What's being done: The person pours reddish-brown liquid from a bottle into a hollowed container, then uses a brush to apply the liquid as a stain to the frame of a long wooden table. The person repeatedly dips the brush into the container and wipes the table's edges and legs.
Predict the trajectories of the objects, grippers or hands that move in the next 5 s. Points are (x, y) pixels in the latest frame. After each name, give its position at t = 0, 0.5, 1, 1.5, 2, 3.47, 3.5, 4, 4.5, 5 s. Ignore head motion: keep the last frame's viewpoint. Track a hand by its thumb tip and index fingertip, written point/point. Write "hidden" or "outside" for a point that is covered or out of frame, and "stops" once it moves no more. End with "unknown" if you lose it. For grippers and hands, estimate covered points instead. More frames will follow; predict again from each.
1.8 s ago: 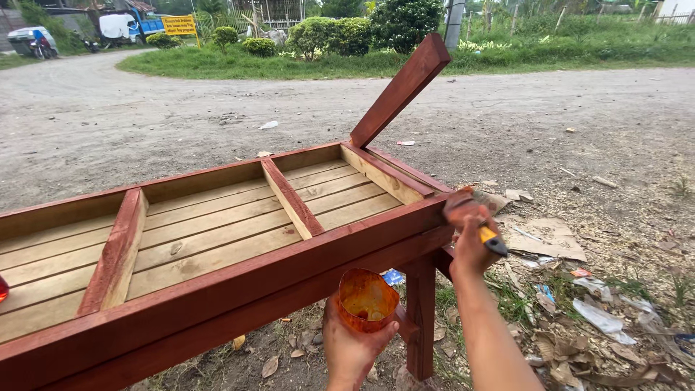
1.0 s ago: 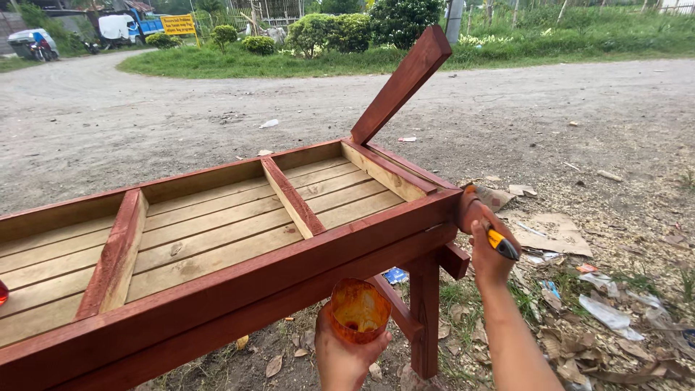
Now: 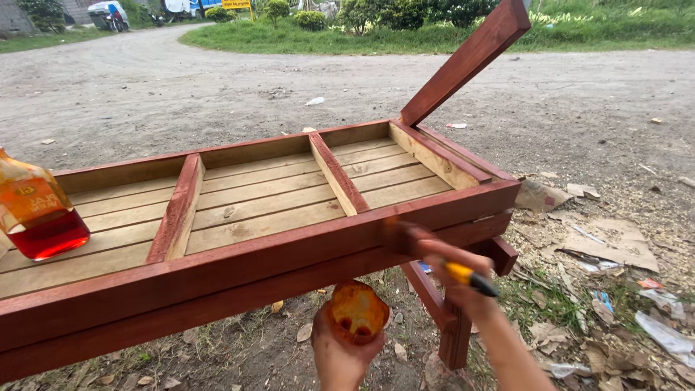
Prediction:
orange-stained cut plastic bottle cup: (358, 312) (329, 347) (377, 324) (388, 316) (409, 306) (426, 300) (426, 300) (422, 300) (421, 289) (467, 271)
paintbrush with yellow and black handle: (438, 258) (372, 305) (475, 282) (585, 281) (552, 266) (576, 246) (573, 246) (534, 216) (525, 198) (542, 179)
left hand: (381, 335)/(332, 299) (352, 358)/(313, 328) (400, 348)/(353, 306) (416, 342)/(367, 292) (435, 335)/(384, 286) (455, 333)/(401, 279) (455, 333)/(400, 279) (448, 332)/(395, 280) (446, 322)/(396, 268) (493, 306)/(432, 236)
right hand: (431, 258)/(428, 241) (359, 296)/(365, 278) (461, 278)/(461, 256) (580, 252)/(590, 249) (540, 238)/(545, 226) (561, 225)/(557, 213) (561, 226)/(558, 215) (512, 200)/(523, 179) (501, 181)/(504, 164) (521, 163)/(526, 147)

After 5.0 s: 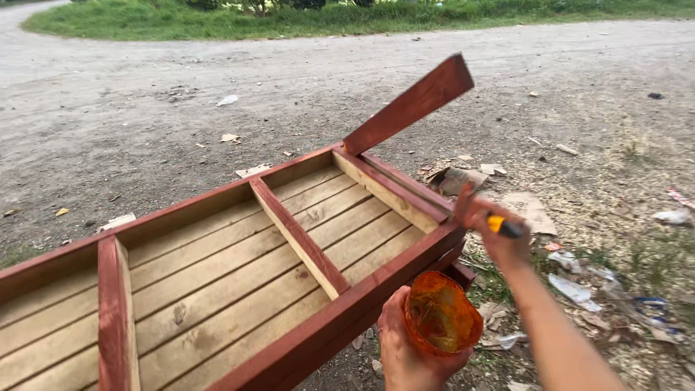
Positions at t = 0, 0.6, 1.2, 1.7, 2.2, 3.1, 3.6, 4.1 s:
orange-stained cut plastic bottle cup: (441, 315) (421, 207) (392, 153) (245, 68) (228, 148) (381, 93) (378, 87) (401, 104)
paintbrush with yellow and black handle: (486, 217) (517, 245) outside hidden (489, 158) (539, 88) (494, 138) (530, 262)
left hand: (467, 342)/(404, 285) (470, 244)/(368, 178) (449, 237)/(326, 91) (348, 199)/(167, 8) (299, 231)/(178, 103) (423, 108)/(356, 81) (413, 105)/(362, 78) (430, 121)/(386, 95)
right hand: (468, 203)/(469, 187) (489, 228)/(486, 214) outside/(684, 62) unknown

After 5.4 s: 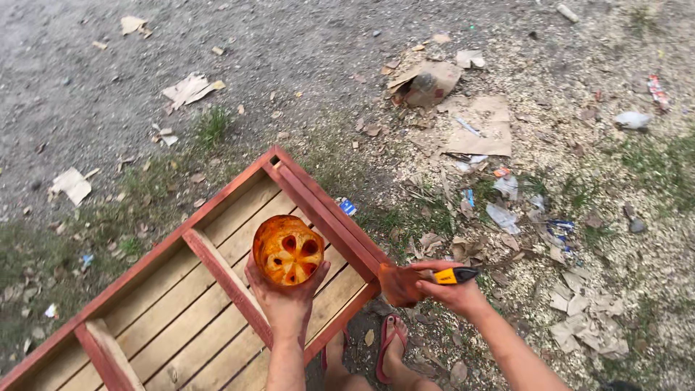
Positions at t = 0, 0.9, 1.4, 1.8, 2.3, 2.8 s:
orange-stained cut plastic bottle cup: (288, 252) (271, 250) (267, 242) (290, 277) (274, 265) (244, 258)
paintbrush with yellow and black handle: (428, 279) (354, 200) (392, 254) (349, 223) (306, 174) (259, 136)
left hand: (325, 264)/(263, 246) (307, 259)/(244, 242) (305, 239)/(238, 247) (324, 262)/(265, 291) (307, 253)/(241, 278) (270, 229)/(225, 278)
right hand: (416, 285)/(412, 268) (341, 203)/(339, 189) (391, 264)/(378, 257) (345, 231)/(335, 228) (292, 182)/(286, 175) (250, 145)/(240, 137)

